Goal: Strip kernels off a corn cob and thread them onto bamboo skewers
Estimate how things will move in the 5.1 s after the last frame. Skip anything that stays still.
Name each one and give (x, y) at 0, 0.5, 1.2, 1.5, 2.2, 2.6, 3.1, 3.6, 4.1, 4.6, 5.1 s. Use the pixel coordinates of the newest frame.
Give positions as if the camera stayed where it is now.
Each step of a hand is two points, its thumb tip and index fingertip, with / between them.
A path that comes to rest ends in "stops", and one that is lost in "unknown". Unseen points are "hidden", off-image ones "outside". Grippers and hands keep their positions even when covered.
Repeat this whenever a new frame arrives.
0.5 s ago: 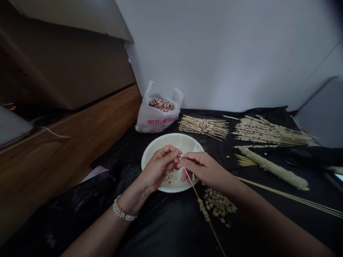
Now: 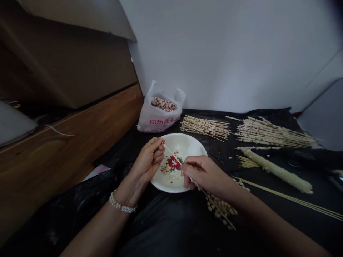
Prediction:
bamboo skewer with corn kernels: (199, 188) (202, 205) (209, 204) (204, 204) (206, 200) (215, 199) (215, 174) (227, 171) (229, 171) (232, 171) (234, 171)
left hand: (164, 139)/(161, 143) (185, 154)/(184, 157) (184, 155)/(183, 160) (172, 145)/(168, 149) (166, 142)/(162, 145) (174, 145)/(171, 148) (165, 151)/(173, 148) (172, 154)/(175, 143) (170, 146)/(175, 143) (172, 148)/(175, 144) (174, 149)/(176, 145)
right hand: (180, 170)/(182, 178) (180, 157)/(180, 168) (179, 156)/(180, 170) (176, 169)/(177, 179) (179, 173)/(180, 184) (177, 164)/(174, 170) (192, 159)/(186, 165) (194, 158)/(187, 159) (193, 157)/(188, 158) (195, 157)/(187, 155) (196, 158)/(188, 157)

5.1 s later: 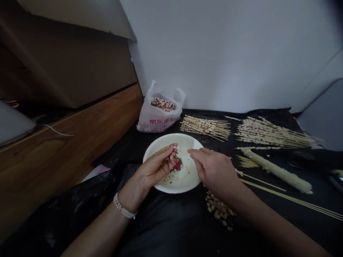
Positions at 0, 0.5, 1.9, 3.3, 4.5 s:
bamboo skewer with corn kernels: (234, 171) (235, 172) (228, 177) (230, 177) (231, 178)

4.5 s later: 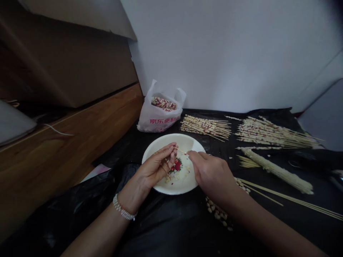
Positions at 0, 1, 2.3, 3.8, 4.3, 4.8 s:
right hand: (196, 161)/(188, 160) (193, 160)/(187, 154) (195, 157)/(187, 145) (194, 159)/(189, 160) (194, 160)/(189, 162) (194, 161)/(189, 164)

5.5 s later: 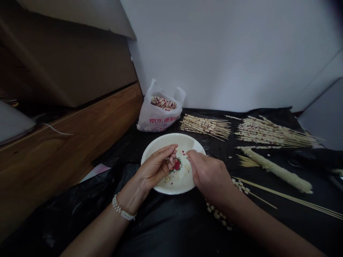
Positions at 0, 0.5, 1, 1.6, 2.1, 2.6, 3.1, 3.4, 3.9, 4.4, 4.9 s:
handful of corn kernels: hidden hidden hidden hidden hidden hidden (177, 185) (177, 186) (162, 159) (166, 159) (165, 158)
left hand: (174, 149)/(176, 146) (177, 151)/(179, 148) (181, 154)/(182, 154) (173, 164)/(180, 144) (171, 148)/(174, 150) (179, 166)/(181, 165) (188, 212)/(181, 190) (194, 196)/(179, 195) (165, 147)/(164, 148) (169, 154)/(174, 145) (169, 153)/(173, 144)
right hand: (192, 159)/(188, 163) (192, 159)/(185, 149) (192, 161)/(184, 148) (194, 156)/(188, 144) (196, 158)/(188, 145) (195, 157)/(189, 145) (195, 156)/(190, 145) (196, 157)/(190, 145) (197, 153)/(192, 145) (193, 157)/(189, 155) (192, 158)/(189, 159)

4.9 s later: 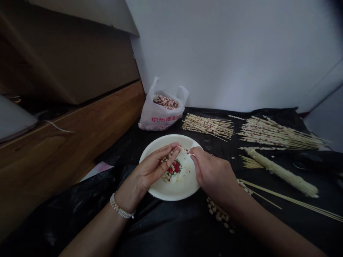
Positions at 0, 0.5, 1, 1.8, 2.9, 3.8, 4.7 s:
bamboo skewer with corn kernels: (231, 178) (231, 178) (231, 177) (230, 178) (228, 181) (225, 184) (228, 180)
handful of corn kernels: (167, 157) (166, 159) (165, 158) (165, 161) (165, 163) (167, 167) (166, 163)
left hand: (171, 152)/(175, 143) (169, 151)/(173, 143) (171, 153)/(173, 141) (171, 150)/(172, 144) (174, 151)/(173, 146) (180, 154)/(182, 152) (171, 149)/(174, 147)

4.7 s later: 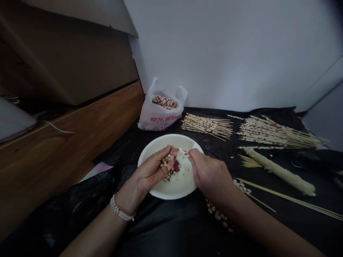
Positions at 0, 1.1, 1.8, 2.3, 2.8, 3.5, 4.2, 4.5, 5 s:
bamboo skewer with corn kernels: (227, 179) (226, 180) (227, 181) (226, 182) (220, 179) (206, 162) (192, 174) (170, 187) (172, 171)
handful of corn kernels: (166, 163) (166, 162) (165, 163) (165, 166) (164, 162) (158, 155) (146, 147) (145, 153) (161, 156)
left hand: (171, 149)/(173, 147) (171, 149)/(173, 144) (174, 151)/(174, 144) (177, 154)/(178, 145) (172, 149)/(172, 144) (161, 143)/(163, 139) (145, 139)/(149, 139) (142, 138)/(142, 144) (158, 142)/(161, 149)
right hand: (193, 158)/(190, 162) (191, 160)/(189, 163) (194, 162)/(190, 165) (194, 164)/(188, 166) (192, 161)/(189, 164) (194, 151)/(191, 156) (193, 181)/(204, 196) (176, 198)/(176, 206) (184, 190)/(179, 190)

